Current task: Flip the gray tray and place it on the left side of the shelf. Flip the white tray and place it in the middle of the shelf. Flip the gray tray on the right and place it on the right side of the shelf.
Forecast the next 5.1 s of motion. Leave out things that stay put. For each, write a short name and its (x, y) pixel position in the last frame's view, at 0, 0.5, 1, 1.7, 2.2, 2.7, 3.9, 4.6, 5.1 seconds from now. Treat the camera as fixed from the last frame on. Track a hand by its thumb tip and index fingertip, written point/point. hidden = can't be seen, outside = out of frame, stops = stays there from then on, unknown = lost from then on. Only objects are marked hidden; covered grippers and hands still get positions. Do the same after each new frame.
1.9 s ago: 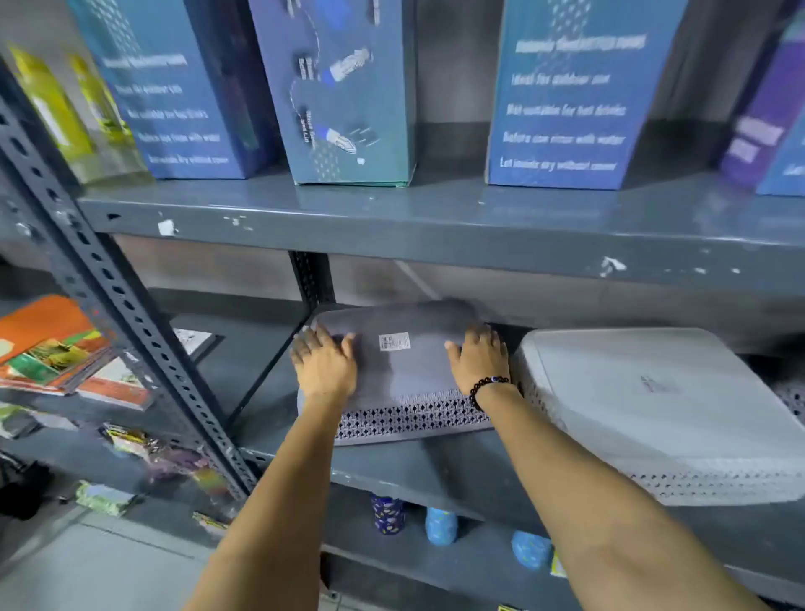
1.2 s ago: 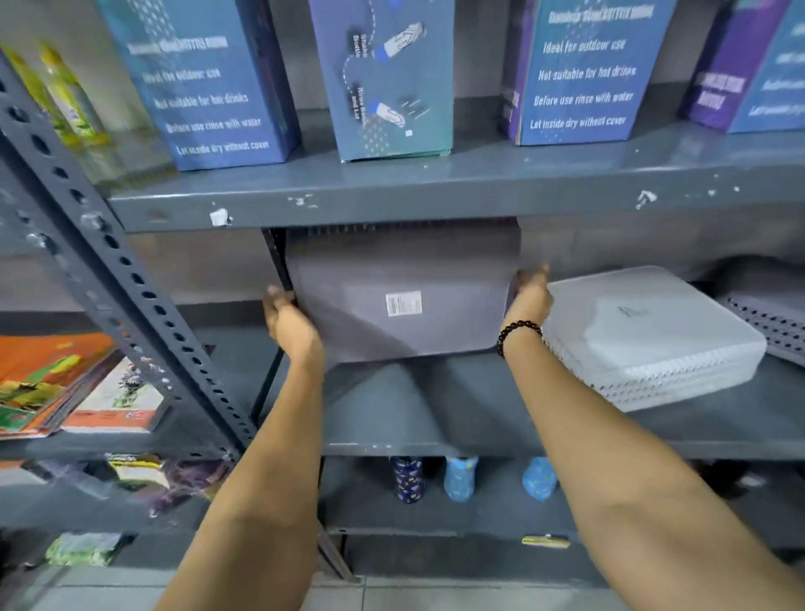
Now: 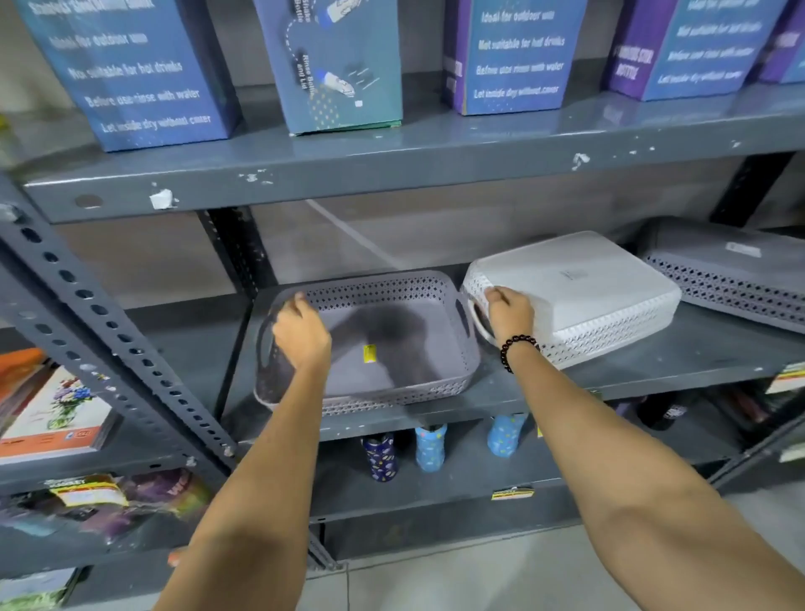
white perforated plastic tray: (575, 299) (563, 304) (559, 307) (575, 299) (569, 311) (563, 315) (542, 314) stops
gray perforated plastic tray: (729, 270) (729, 270) (729, 270) (729, 270) (729, 270) (729, 270) (727, 274) (752, 283) (740, 292)
left hand: (302, 295)/(312, 304) (500, 263)/(479, 281) (501, 278)/(479, 303) (487, 272)/(486, 286) (482, 333)/(506, 333) (492, 319)/(503, 324) (671, 221)/(641, 240) (669, 268)/(658, 275) (673, 288)/(662, 292)
right hand: (494, 288)/(486, 295) (640, 253)/(644, 261) (641, 260)/(645, 276) (699, 260)/(689, 268) (673, 297)/(668, 301) (679, 300)/(679, 306) outside unknown

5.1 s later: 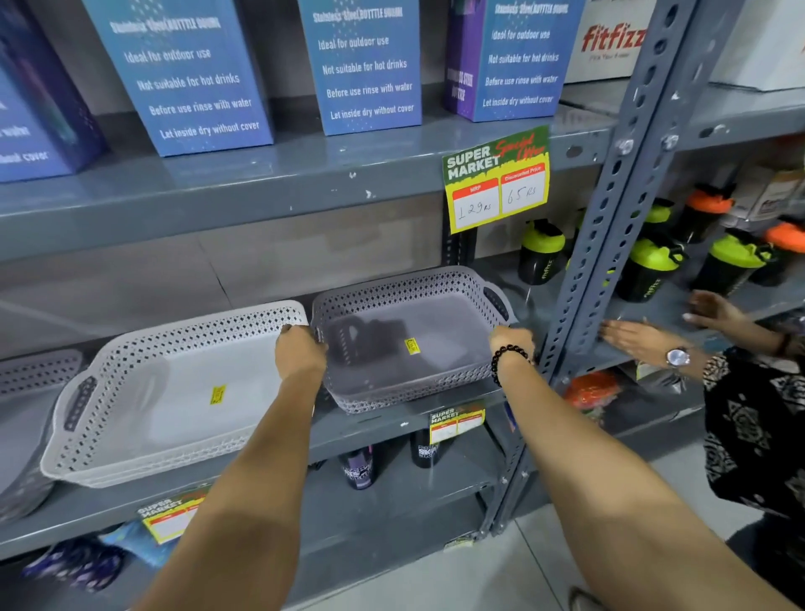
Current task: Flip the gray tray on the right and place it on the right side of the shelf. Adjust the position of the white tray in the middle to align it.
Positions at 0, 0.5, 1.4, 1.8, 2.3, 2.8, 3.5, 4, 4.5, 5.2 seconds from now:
white perforated plastic tray: (179, 392) (179, 392) (210, 380) (211, 375) (209, 387) stops
left hand: (319, 345)/(315, 349) (207, 342)/(187, 346) (63, 406)/(76, 367) (71, 396)/(82, 367) (61, 413)/(75, 381) (58, 418)/(71, 381) (59, 419)/(73, 386) (59, 416)/(74, 385) (60, 411)/(78, 389) (70, 399)/(59, 380)
right hand: (503, 332)/(519, 339) (404, 320)/(418, 312) (319, 351)/(312, 313) (320, 347)/(313, 311) (323, 358)/(316, 319) (324, 362)/(317, 322) (322, 361)/(319, 322) (325, 362)/(320, 322) (327, 359)/(319, 321) (306, 354)/(317, 320)

